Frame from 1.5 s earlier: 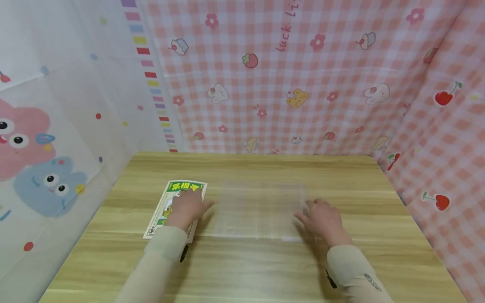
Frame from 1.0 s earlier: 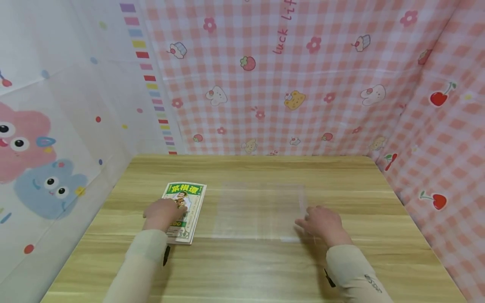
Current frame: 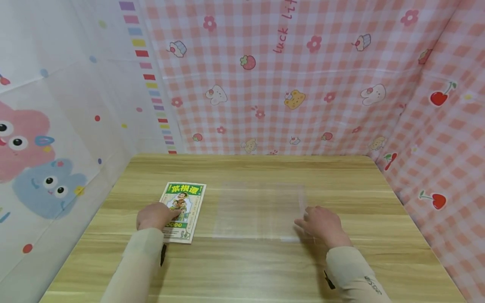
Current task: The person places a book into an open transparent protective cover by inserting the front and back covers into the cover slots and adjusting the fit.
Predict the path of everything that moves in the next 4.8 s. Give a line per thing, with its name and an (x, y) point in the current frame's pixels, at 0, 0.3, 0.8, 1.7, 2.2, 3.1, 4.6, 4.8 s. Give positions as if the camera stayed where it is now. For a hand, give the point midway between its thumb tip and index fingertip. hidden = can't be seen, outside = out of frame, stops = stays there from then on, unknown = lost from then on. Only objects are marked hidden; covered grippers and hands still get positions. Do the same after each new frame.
green and cream illustrated paperback book: (180, 212) (180, 212) (181, 211) (177, 193) (231, 181) (285, 211) stops
left hand: (174, 215) (167, 206) (177, 210) (167, 184) (216, 174) (267, 205) unknown
right hand: (298, 219) (296, 220) (298, 219) (295, 213) (300, 210) (317, 208) (299, 214) (298, 213)

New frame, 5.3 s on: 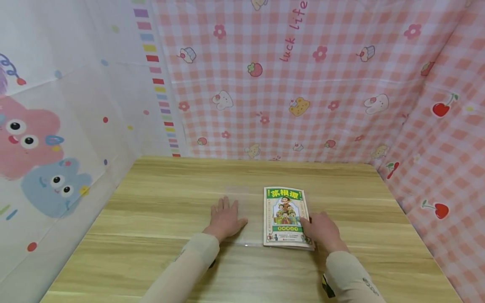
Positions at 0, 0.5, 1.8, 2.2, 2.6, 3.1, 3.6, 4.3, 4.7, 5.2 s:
right hand: (301, 219) (301, 217) (297, 193) (289, 188) (283, 185) (275, 183) (271, 184) (266, 181) (263, 183) (260, 187)

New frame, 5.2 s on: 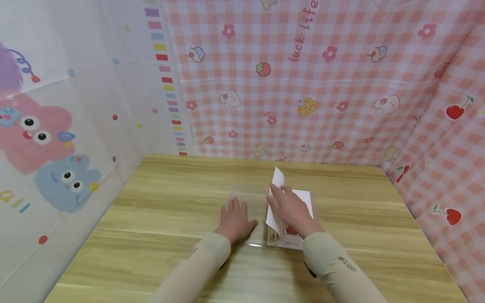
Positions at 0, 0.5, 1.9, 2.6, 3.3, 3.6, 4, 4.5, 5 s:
transparent plastic book cover: (259, 215) (259, 215) (256, 214) (255, 214) (250, 207) (247, 201) (244, 199) stops
right hand: (266, 187) (265, 195) (263, 200) (263, 203) (258, 210) (255, 209) stops

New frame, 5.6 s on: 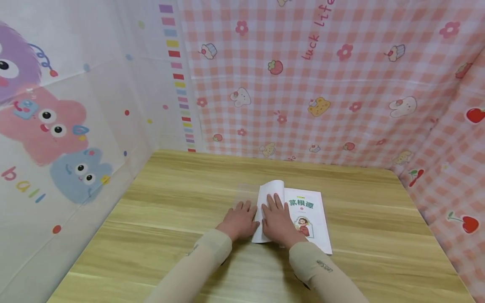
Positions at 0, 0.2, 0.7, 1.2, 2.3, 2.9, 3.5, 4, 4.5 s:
green and cream illustrated paperback book: (293, 218) (292, 218) (292, 219) (290, 218) (286, 216) (281, 216) (277, 215) stops
transparent plastic book cover: (251, 199) (251, 199) (248, 198) (247, 197) (244, 195) (241, 195) (238, 194) (237, 193) hidden
right hand: (260, 208) (260, 209) (258, 211) (268, 205) (266, 213) (262, 220) (257, 221) (255, 219) (262, 212)

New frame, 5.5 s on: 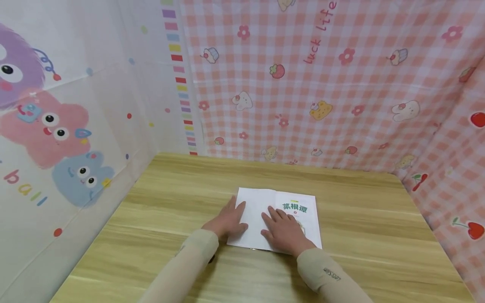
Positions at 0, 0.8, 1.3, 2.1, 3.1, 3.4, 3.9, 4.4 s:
right hand: (260, 219) (273, 218) (299, 220) (312, 214) (312, 211) stops

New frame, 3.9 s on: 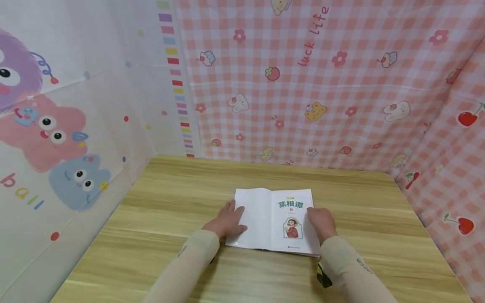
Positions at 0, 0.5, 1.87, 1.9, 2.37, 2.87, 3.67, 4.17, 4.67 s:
green and cream illustrated paperback book: (273, 221) (273, 220) (269, 218) (268, 218) (265, 218) (259, 216) stops
right hand: (310, 209) (309, 207) (288, 192) (286, 192) (277, 188) (276, 190) (276, 196) (279, 194) (280, 199)

